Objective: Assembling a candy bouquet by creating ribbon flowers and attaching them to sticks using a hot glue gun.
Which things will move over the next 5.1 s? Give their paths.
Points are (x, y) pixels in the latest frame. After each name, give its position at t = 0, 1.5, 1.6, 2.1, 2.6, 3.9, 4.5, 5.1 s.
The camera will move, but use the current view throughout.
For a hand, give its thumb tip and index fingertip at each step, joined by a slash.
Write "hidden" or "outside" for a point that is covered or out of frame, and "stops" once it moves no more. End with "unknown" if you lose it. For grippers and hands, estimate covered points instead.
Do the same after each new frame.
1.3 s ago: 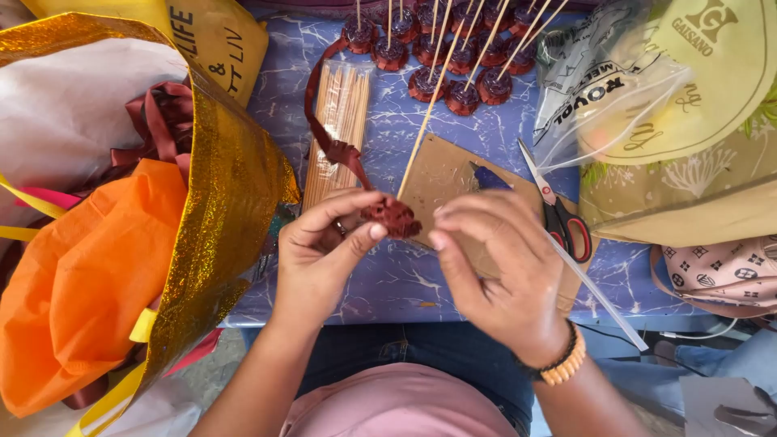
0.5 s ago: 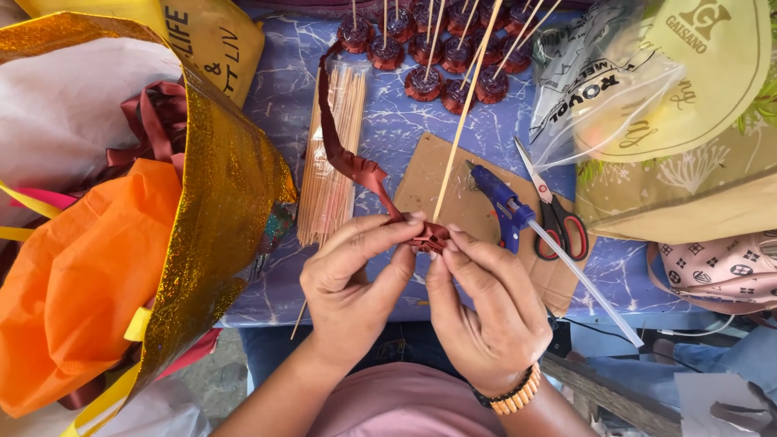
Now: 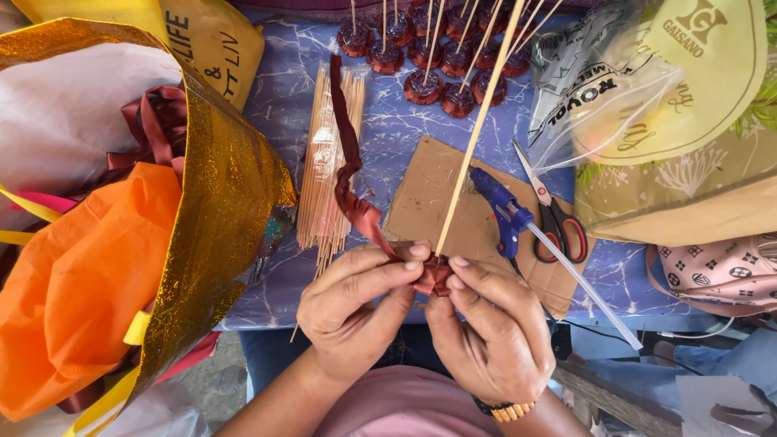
maroon ribbon flower on a skewer: (433, 276) (391, 239) (391, 236) (385, 244) (384, 240) (462, 164) (614, 49) (403, 238)
left hand: (416, 277)/(416, 268) (371, 235)/(389, 210) (361, 240)/(382, 192) (368, 211)/(382, 173) (376, 215)/(374, 192) (413, 237)/(412, 206) (267, 65)/(290, 30) (322, 144)/(339, 91)
right hand: (443, 284)/(455, 283) (446, 235)/(436, 225) (450, 233)/(433, 226) (428, 244)/(423, 237) (414, 243)/(420, 239) (495, 181)/(487, 197) (634, 86)/(622, 106) (435, 250)/(437, 253)

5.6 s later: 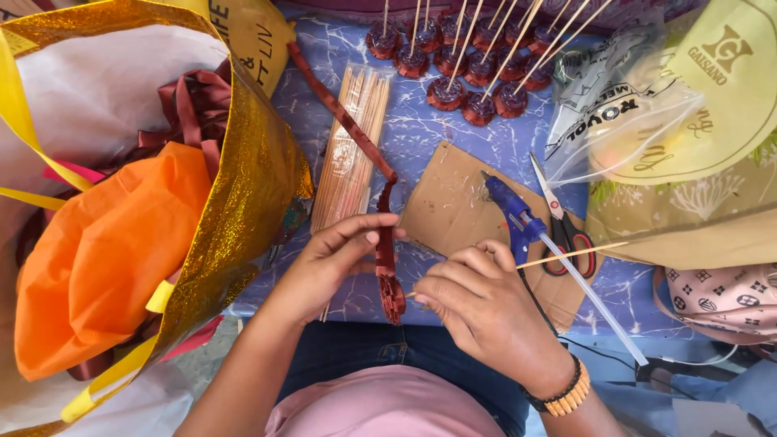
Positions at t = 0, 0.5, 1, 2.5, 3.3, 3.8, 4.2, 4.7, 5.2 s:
maroon ribbon flower on a skewer: (391, 296) (402, 253) (361, 214) (375, 214) (368, 219) (378, 236) (390, 242) (389, 246) (395, 255)
blue hot glue gun: (515, 211) (515, 211) (515, 211) (507, 233) (501, 223) (502, 220) (503, 219) (496, 224) (442, 174)
left hand: (377, 237)/(397, 220) (408, 275)/(416, 171) (365, 230)/(352, 134) (380, 223)/(379, 151) (379, 230)/(370, 175) (383, 245)/(371, 191) (396, 246)/(388, 205) (400, 264)/(393, 219) (404, 270)/(414, 212)
right hand: (418, 296)/(419, 294) (431, 255)/(428, 254) (490, 274)/(497, 287) (495, 251)/(501, 236) (533, 260)/(545, 258) (478, 253)/(518, 231) (476, 239)/(506, 223) (467, 234)/(474, 230) (419, 195)/(428, 188)

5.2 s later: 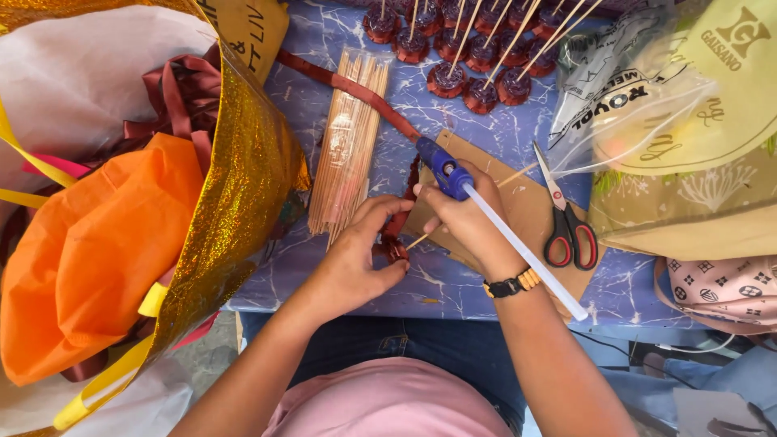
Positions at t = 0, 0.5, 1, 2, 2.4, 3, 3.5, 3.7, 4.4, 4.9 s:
maroon ribbon flower on a skewer: (396, 251) (401, 261) (389, 251) (388, 251) (390, 251) (379, 240) (360, 215) (368, 221) (394, 249) (393, 245)
blue hot glue gun: (444, 169) (458, 155) (484, 195) (464, 228) (456, 250) (466, 254) (523, 207) stops
left hand: (404, 266)/(415, 207) (403, 276)/(424, 194) (388, 269)/(403, 181) (390, 268)/(409, 178) (389, 269)/(409, 179) (378, 252)/(395, 159) (362, 227)/(347, 135) (373, 233)/(355, 142) (391, 236)/(385, 164) (384, 242)/(395, 168)
right hand: (420, 190)/(429, 182) (424, 184)/(439, 167) (471, 190)/(490, 219) (450, 224)/(484, 257) (439, 249)/(474, 274) (451, 260)/(473, 278) (505, 217)/(530, 210) (514, 265)/(546, 277) (415, 252)/(415, 248) (423, 250)/(419, 253)

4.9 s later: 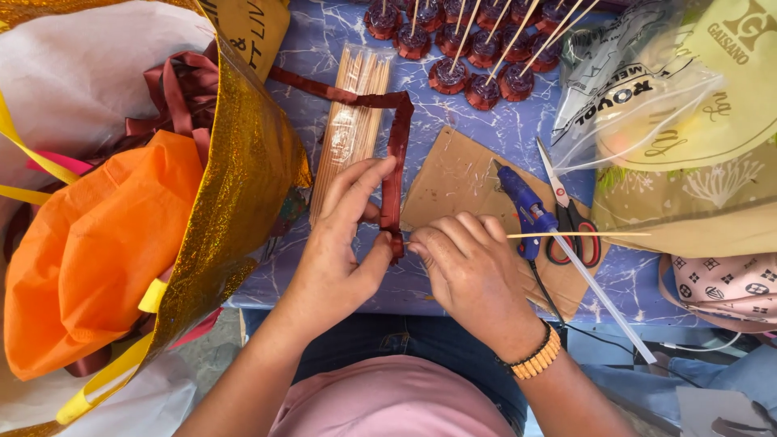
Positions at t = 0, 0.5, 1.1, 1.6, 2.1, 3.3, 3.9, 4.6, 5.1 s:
maroon ribbon flower on a skewer: (392, 240) (393, 243) (393, 245) (394, 253) (396, 275) (403, 254) (405, 253) stops
left hand: (382, 237)/(393, 162) (375, 252)/(396, 168) (373, 248)/(401, 175) (367, 243)/(381, 185) (375, 198)/(402, 187) (391, 250)/(408, 177) (389, 247)/(406, 190) (406, 256)/(404, 185) (400, 244)/(407, 193)
right hand: (422, 245)/(418, 248) (429, 245)/(419, 249) (415, 241)/(416, 245) (418, 248)/(418, 249) (419, 266)/(420, 270) (432, 249)/(428, 256) (428, 247)/(429, 255) (423, 250)/(428, 249) (430, 245)/(422, 248)

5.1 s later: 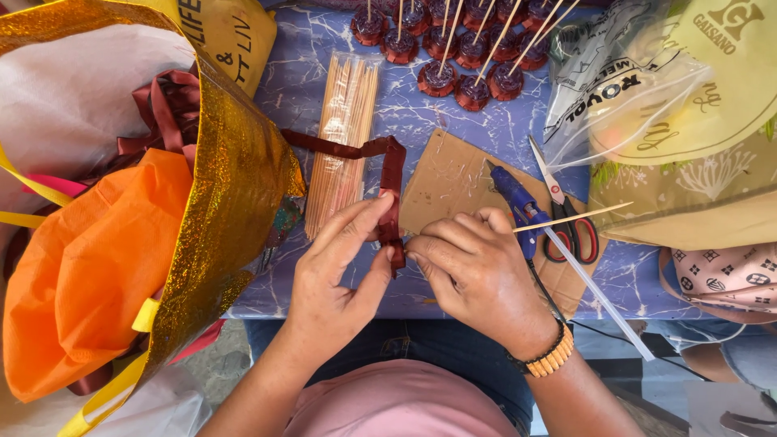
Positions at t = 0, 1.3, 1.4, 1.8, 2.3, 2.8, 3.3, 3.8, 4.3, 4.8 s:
maroon ribbon flower on a skewer: (395, 254) (386, 264) (387, 263) (388, 262) (392, 244) (396, 243) (398, 236) (402, 232) (390, 259) (393, 249)
left hand: (387, 250)/(391, 199) (373, 251)/(373, 203) (370, 251)/(376, 207) (365, 251)/(384, 213) (375, 242)/(382, 195) (377, 233)/(395, 204) (410, 253)/(396, 208) (406, 248)/(400, 216) (385, 225)/(388, 160) (403, 256)/(367, 146)
right hand: (419, 249)/(411, 253) (426, 249)/(403, 258) (425, 251)/(404, 259) (426, 251)/(405, 254) (434, 236)/(412, 239) (437, 234)/(418, 238) (441, 238)/(423, 232) (439, 232)/(427, 230) (424, 248)/(412, 256) (424, 250)/(412, 251)

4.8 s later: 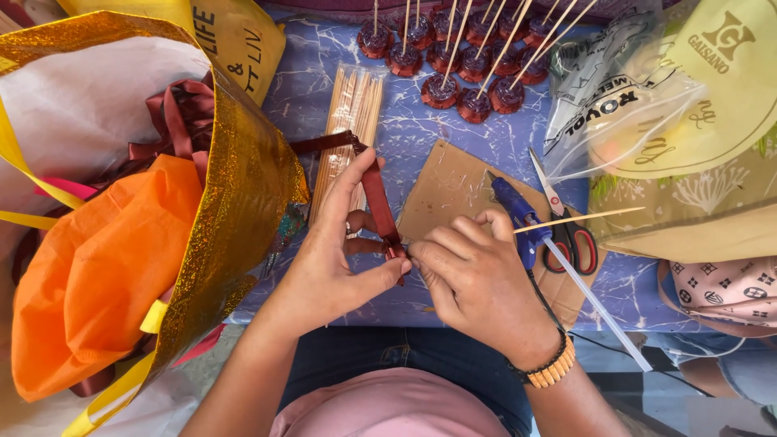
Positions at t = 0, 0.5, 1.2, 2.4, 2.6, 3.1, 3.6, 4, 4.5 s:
maroon ribbon flower on a skewer: (397, 256) (397, 256) (355, 224) (353, 230) (379, 240) (399, 251) (398, 251) (396, 243) (393, 240)
blue hot glue gun: (521, 214) (521, 214) (521, 214) (521, 242) (537, 272) (466, 218) (454, 218) (450, 247) (450, 256)
left hand: (406, 263)/(373, 155) (407, 263)/(368, 155) (363, 231)/(302, 131) (361, 235)/(308, 141) (387, 244)/(352, 146) (411, 257)/(393, 161) (411, 260)/(393, 162) (408, 251)/(386, 154) (404, 249)/(383, 153)
right hand: (427, 258)/(415, 258) (423, 259)/(415, 258) (465, 278)/(463, 282) (515, 251)/(531, 247) (529, 283)/(540, 275) (458, 225)/(487, 232) (448, 226)/(479, 244) (444, 252)/(477, 264) (443, 263)/(468, 267)

